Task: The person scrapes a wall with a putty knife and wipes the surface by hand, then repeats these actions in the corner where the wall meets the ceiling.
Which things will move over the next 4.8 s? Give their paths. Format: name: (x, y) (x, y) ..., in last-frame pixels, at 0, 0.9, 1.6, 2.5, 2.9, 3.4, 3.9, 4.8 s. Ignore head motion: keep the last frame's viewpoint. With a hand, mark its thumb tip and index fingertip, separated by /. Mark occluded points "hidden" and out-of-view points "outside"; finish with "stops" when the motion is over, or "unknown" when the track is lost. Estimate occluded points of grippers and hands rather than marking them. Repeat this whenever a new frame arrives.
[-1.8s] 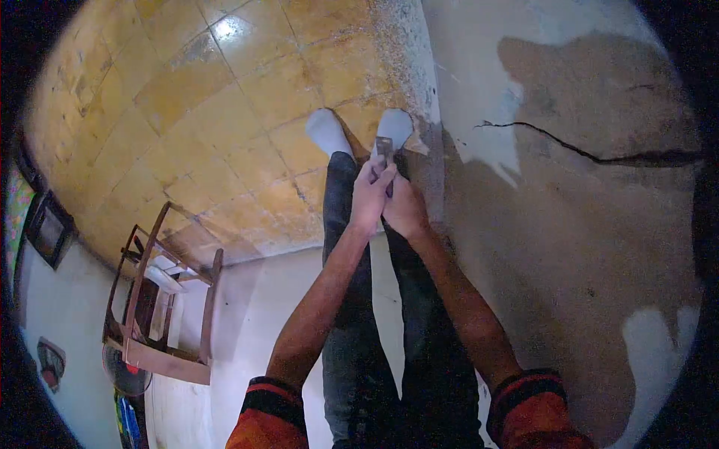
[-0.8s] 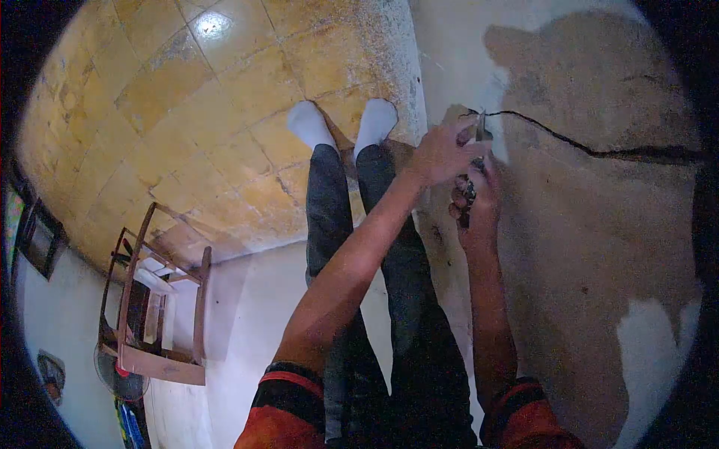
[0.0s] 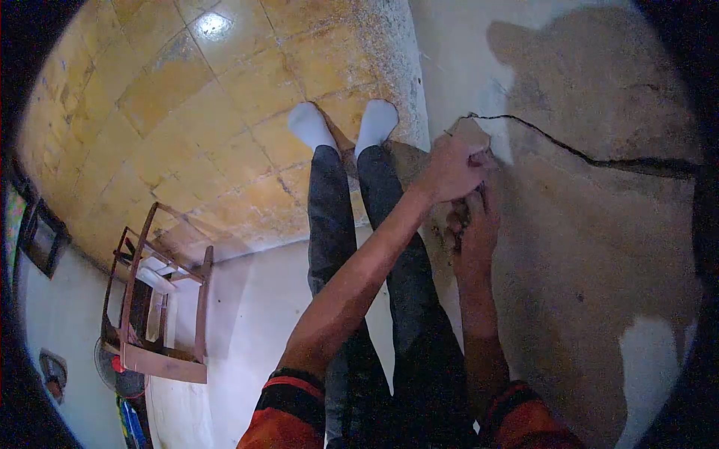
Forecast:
putty knife with dark handle: (475, 180) (473, 168) (465, 149) (467, 150) (466, 138) (461, 135) (472, 156) (464, 139)
left hand: (482, 166)/(482, 152) (479, 149)/(477, 143) (473, 133)/(472, 135) (475, 125)/(471, 124) (474, 111)/(467, 111) (466, 108)/(461, 109) (475, 119)/(470, 115) (465, 106)/(460, 101)
right hand: (470, 186)/(466, 184) (467, 170)/(465, 168) (456, 152)/(465, 132) (457, 150)/(468, 128) (454, 139)/(463, 120) (452, 132)/(458, 118) (448, 138)/(454, 122) (455, 130)/(457, 120)

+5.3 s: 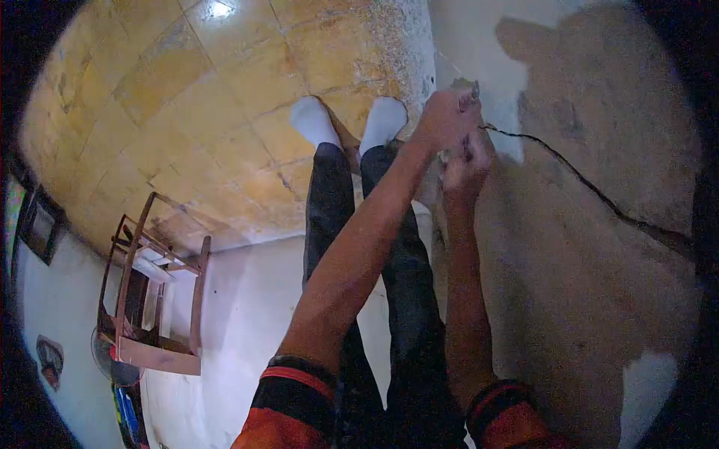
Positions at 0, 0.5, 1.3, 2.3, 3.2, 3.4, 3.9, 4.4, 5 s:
putty knife with dark handle: (467, 140) (459, 127) (462, 110) (451, 176) (479, 176) (476, 163) (481, 158) (486, 169) (483, 160)
left hand: (473, 114)/(472, 104) (467, 96)/(464, 92) (468, 83)/(462, 78) (463, 152)/(456, 127) (488, 139)/(489, 129) (484, 130)/(481, 124) (488, 132)/(483, 125) (485, 134)/(480, 111) (484, 115)/(481, 105)
right hand: (457, 137)/(461, 127) (448, 122)/(448, 120) (449, 103)/(449, 100) (437, 175)/(441, 164) (462, 165)/(463, 162) (455, 150)/(458, 146) (466, 147)/(468, 142) (462, 157)/(467, 150) (462, 151)/(467, 144)

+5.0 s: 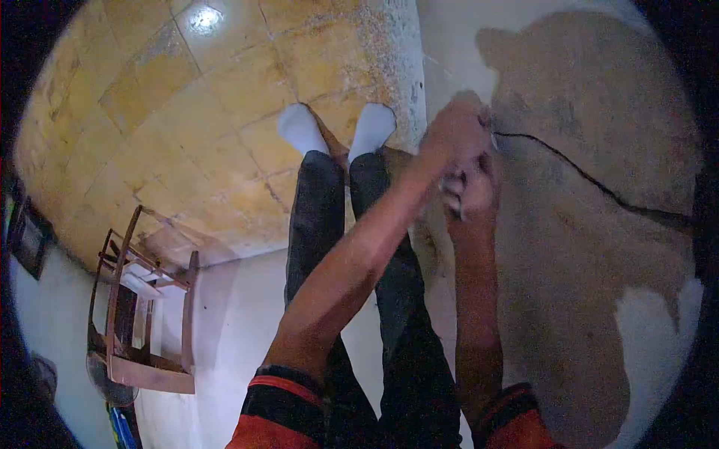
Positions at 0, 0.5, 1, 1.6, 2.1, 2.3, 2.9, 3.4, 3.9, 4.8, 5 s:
putty knife with dark handle: (481, 163) (454, 154) (475, 148) (463, 131) (469, 143) (457, 131) (453, 124) (463, 126) (463, 128) (396, 161) (388, 180)
left hand: (479, 118)/(475, 109) (458, 127)/(450, 126) (476, 129)/(472, 127) (469, 128)/(473, 119) (473, 120)/(471, 115) (467, 118)/(462, 117) (463, 116)/(459, 106) (467, 115)/(465, 105) (462, 105)/(459, 97) (394, 138)/(386, 139) (391, 161)/(383, 157)
right hand: (462, 154)/(466, 146) (440, 151)/(444, 144) (459, 137)/(465, 123) (449, 118)/(449, 115) (452, 132)/(454, 128) (441, 123)/(444, 117) (438, 114)/(440, 112) (450, 120)/(451, 115) (449, 113)/(447, 109) (387, 170)/(389, 157) (380, 190)/(382, 177)

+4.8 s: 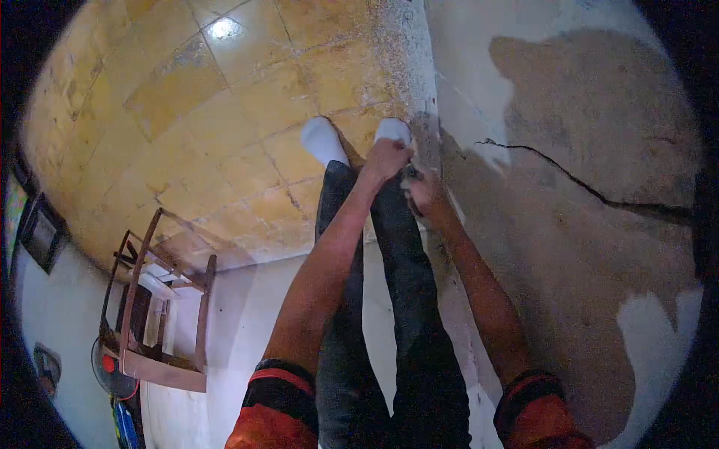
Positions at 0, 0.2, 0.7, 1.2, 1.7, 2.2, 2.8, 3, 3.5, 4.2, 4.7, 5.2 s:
putty knife with dark handle: (411, 172) (404, 189) (496, 188) (489, 169) (476, 157) (481, 162) (479, 161) (484, 175) (486, 179) (472, 151) (479, 162) (481, 160)
left hand: (409, 151)/(402, 152) (407, 172)/(399, 168) (501, 165)/(492, 165) (492, 149)/(486, 148) (485, 141)/(483, 136) (488, 142)/(481, 138) (484, 145)/(479, 139) (488, 147)/(484, 139) (490, 150)/(486, 142) (477, 131)/(474, 124) stops
right hand: (403, 180)/(404, 168) (396, 199)/(398, 186) (482, 182)/(486, 166) (478, 161)/(476, 152) (462, 148)/(462, 142) (467, 151)/(468, 148) (463, 148)/(460, 143) (467, 157)/(472, 149) (470, 159)/(470, 154) (460, 152)/(458, 148) (457, 149)/(462, 143) (464, 145)/(461, 138)

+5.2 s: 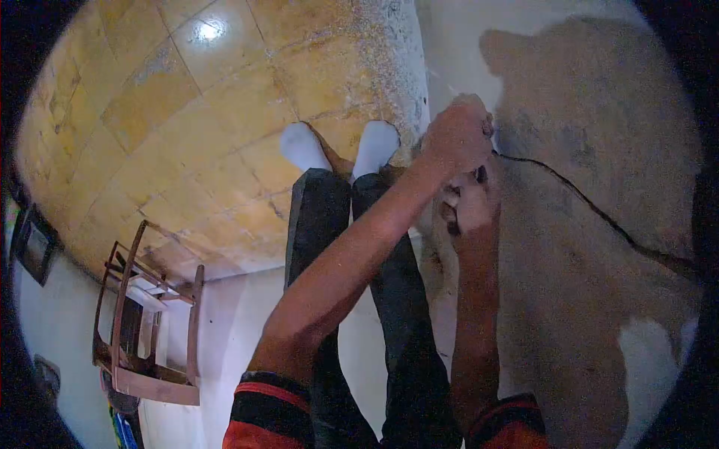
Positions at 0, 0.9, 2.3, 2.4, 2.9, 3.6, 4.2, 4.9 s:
putty knife with dark handle: (480, 174) (493, 191) (471, 156) (477, 165) (455, 143) (368, 213) (444, 174) (494, 197)
left hand: (476, 136)/(471, 123) (499, 159)/(492, 158) (478, 143)/(469, 133) (481, 144)/(470, 136) (466, 122)/(464, 111) (237, 218)/(234, 221) (399, 178)/(403, 175) (505, 175)/(494, 167)
right hand: (461, 159)/(457, 149) (476, 185)/(483, 165) (454, 150)/(452, 141) (460, 153)/(460, 146) (433, 131)/(435, 130) (367, 222)/(369, 202) (435, 177)/(444, 148) (502, 188)/(491, 181)

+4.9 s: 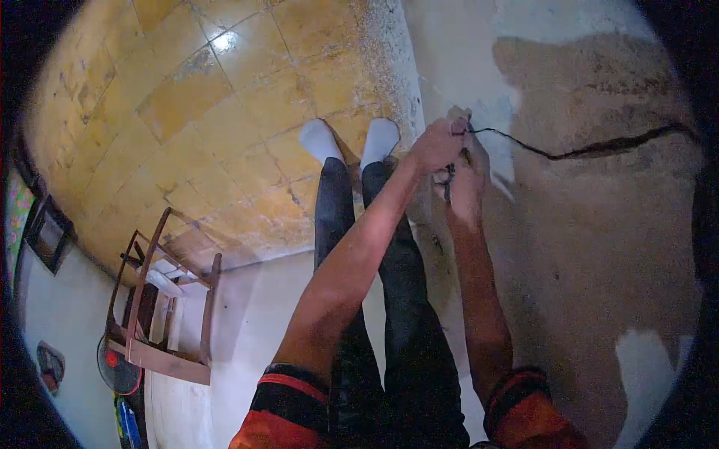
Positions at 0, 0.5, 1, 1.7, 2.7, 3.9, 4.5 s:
putty knife with dark handle: (458, 154) (451, 140) (440, 133) (451, 140) (442, 128) (443, 128) (446, 138)
left hand: (466, 139)/(461, 137) (459, 126)/(458, 129) (449, 122)/(450, 126) (456, 123)/(455, 119) (453, 115)/(455, 117) (452, 114)/(455, 119) (454, 108)/(456, 107)
right hand: (458, 143)/(452, 140) (448, 132)/(443, 131) (436, 125)/(433, 124) (448, 129)/(445, 125) (437, 120)/(434, 114) (438, 122)/(437, 118) (439, 116)/(438, 112)

